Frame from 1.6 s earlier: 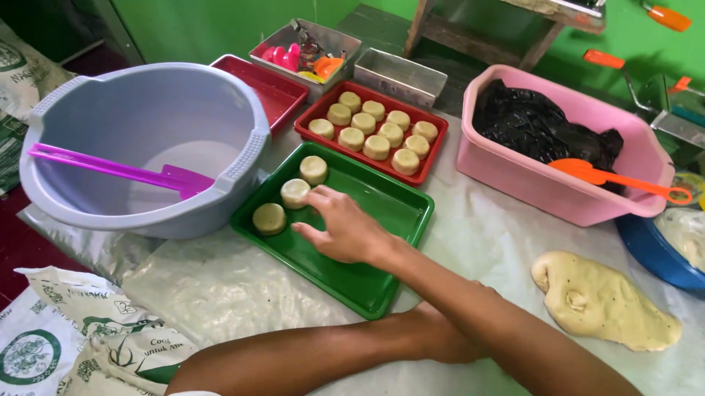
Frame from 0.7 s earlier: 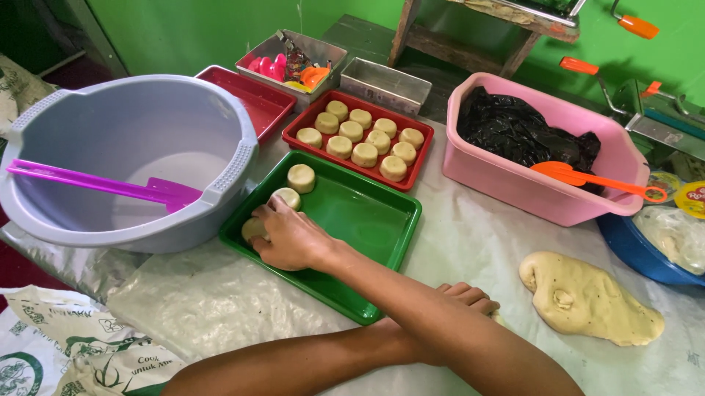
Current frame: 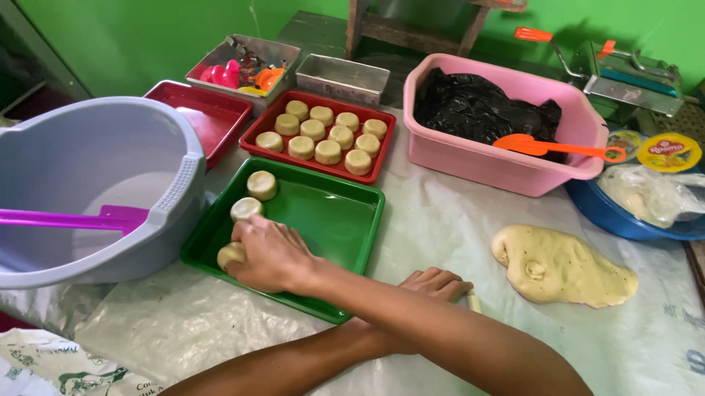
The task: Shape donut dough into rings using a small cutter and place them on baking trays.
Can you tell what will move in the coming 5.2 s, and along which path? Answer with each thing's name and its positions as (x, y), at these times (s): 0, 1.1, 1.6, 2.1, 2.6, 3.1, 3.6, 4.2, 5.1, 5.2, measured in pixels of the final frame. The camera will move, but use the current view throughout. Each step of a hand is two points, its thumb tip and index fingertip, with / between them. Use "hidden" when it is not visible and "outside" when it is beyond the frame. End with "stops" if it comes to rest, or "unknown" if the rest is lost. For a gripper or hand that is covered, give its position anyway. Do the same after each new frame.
round donut dough piece: (231, 256) (453, 263) (464, 277) (455, 269) (466, 287) (464, 287) (464, 287) (468, 293) stops
small white tube cutter: (474, 301) (474, 301) (493, 298) (490, 263) (484, 263) (479, 271) (478, 275) (476, 280) stops
left hand: (457, 333)/(469, 285) (456, 269)/(443, 241) (463, 279)/(462, 257) (459, 290)/(452, 249) (469, 304)/(468, 266) (473, 302)/(465, 266) (474, 300)/(465, 269) (468, 291)/(467, 270) stops
right hand: (229, 268)/(238, 242) (481, 268)/(482, 248) (484, 301)/(488, 290) (492, 267)/(487, 250) (488, 270)/(486, 251) (483, 280)/(477, 259) (481, 284)/(474, 256) (481, 286)/(472, 267) (472, 287)/(470, 274) (470, 286)/(470, 275)

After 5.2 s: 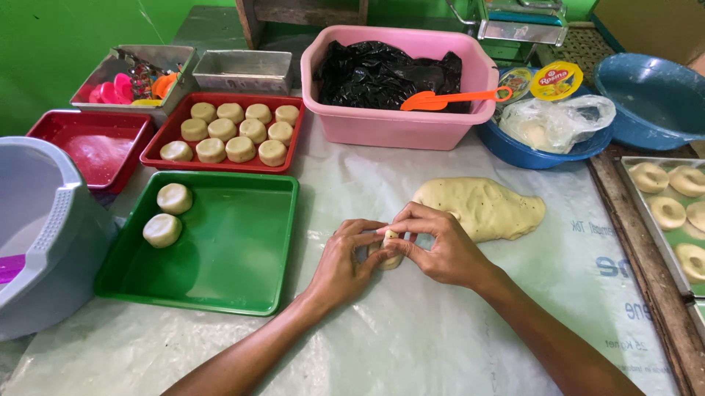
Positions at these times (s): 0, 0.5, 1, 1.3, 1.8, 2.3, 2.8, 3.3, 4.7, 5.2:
tiny dough scrap: hidden hidden hidden hidden (386, 231) (389, 234) (389, 233) (401, 217) (450, 216) (450, 219)
left hand: (389, 254)/(389, 234) (396, 276)/(382, 213) (394, 276)/(381, 214) (394, 275)/(381, 215) (395, 255)/(390, 220) (394, 251)/(394, 237) (396, 253)/(395, 240) (396, 252)/(394, 235) stops
right hand: (388, 247)/(388, 236) (387, 244)/(384, 232) (389, 243)/(384, 232) (383, 242)/(391, 232) (385, 244)/(387, 233) (390, 247)/(385, 234) (394, 247)/(392, 235) (402, 231)/(401, 219) (448, 222)/(469, 192) (422, 251)/(420, 224)

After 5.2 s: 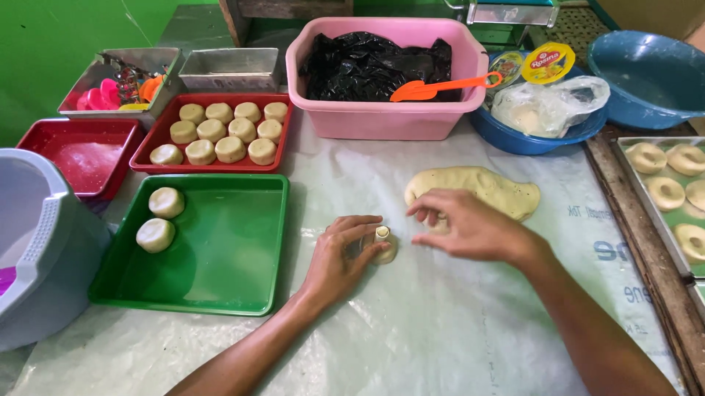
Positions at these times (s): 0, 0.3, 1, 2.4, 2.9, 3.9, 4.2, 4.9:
round donut dough piece: (381, 249) (381, 245) (381, 245) (497, 231) (639, 218) outside outside outside
small white tube cutter: (381, 236) (381, 234) (383, 238) (425, 314) (536, 289) (696, 283) (691, 281) (690, 285)
left hand: (384, 247)/(380, 227) (384, 244)/(383, 224) (386, 250)/(387, 228) (421, 326)/(418, 296) (536, 309)/(526, 294) outside outside outside/(703, 269)
right hand: (414, 243)/(411, 216) (394, 263)/(385, 219) (380, 268)/(379, 232) (505, 221)/(485, 211) (651, 208)/(626, 199) outside outside outside

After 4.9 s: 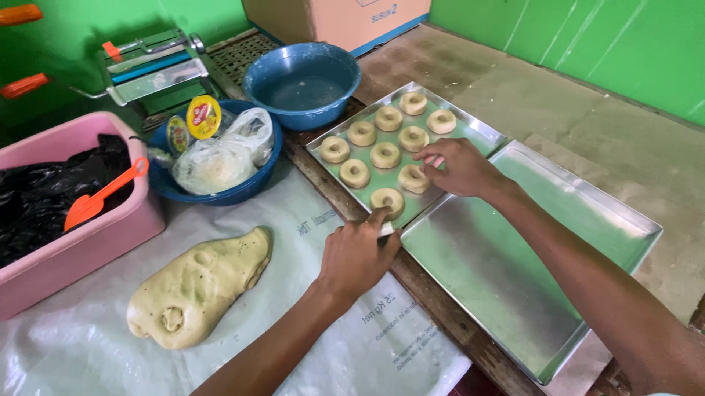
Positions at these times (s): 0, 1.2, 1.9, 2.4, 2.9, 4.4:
round donut dough piece: outside outside outside outside outside (84, 378)
small white tube cutter: (384, 229) outside outside hidden hidden outside
left hand: (397, 232)/(387, 210) outside outside outside outside outside
right hand: (424, 170)/(416, 159) (91, 394)/(87, 376) outside outside outside outside

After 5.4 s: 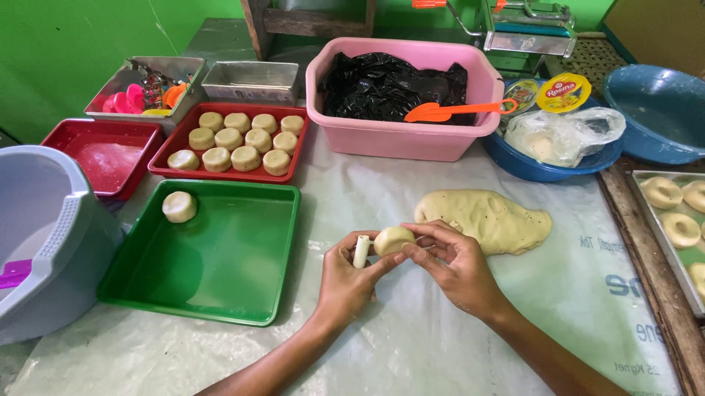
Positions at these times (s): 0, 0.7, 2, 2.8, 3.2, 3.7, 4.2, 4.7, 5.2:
round donut dough piece: (394, 243) (399, 255) (397, 258) (395, 269) stops
small white tube cutter: (360, 252) (368, 256) (365, 253) (344, 240) (376, 246) (406, 248) (399, 256) stops
left hand: (402, 255)/(386, 241) (404, 261)/(399, 254) (400, 264)/(397, 259) (369, 239)/(368, 243) (388, 248)/(401, 227) (411, 297)/(391, 230) (401, 297)/(393, 255) (401, 297)/(394, 256) (400, 299)/(394, 248)
right hand: (409, 252)/(400, 229) (395, 288)/(391, 237) (392, 290)/(387, 240) (387, 293)/(393, 250) (395, 274)/(396, 239) (404, 260)/(401, 226) (400, 268)/(398, 242) (400, 268)/(385, 238) (402, 264)/(391, 249)

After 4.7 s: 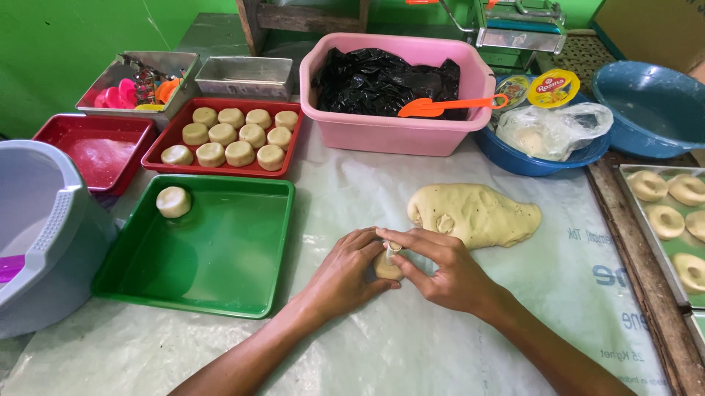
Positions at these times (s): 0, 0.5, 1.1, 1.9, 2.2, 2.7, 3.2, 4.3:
left hand: (396, 289)/(389, 249) (395, 291)/(389, 241) (397, 291)/(389, 245) (392, 289)/(386, 242) (394, 291)/(384, 240) (392, 290)/(373, 251) (396, 292)/(384, 249) (395, 291)/(385, 251)
right hand: (395, 260)/(380, 230) (397, 256)/(386, 241) (396, 256)/(388, 243) (396, 256)/(388, 240) (395, 260)/(386, 245) (394, 263)/(385, 249) (396, 260)/(384, 240) (383, 264)/(392, 251)

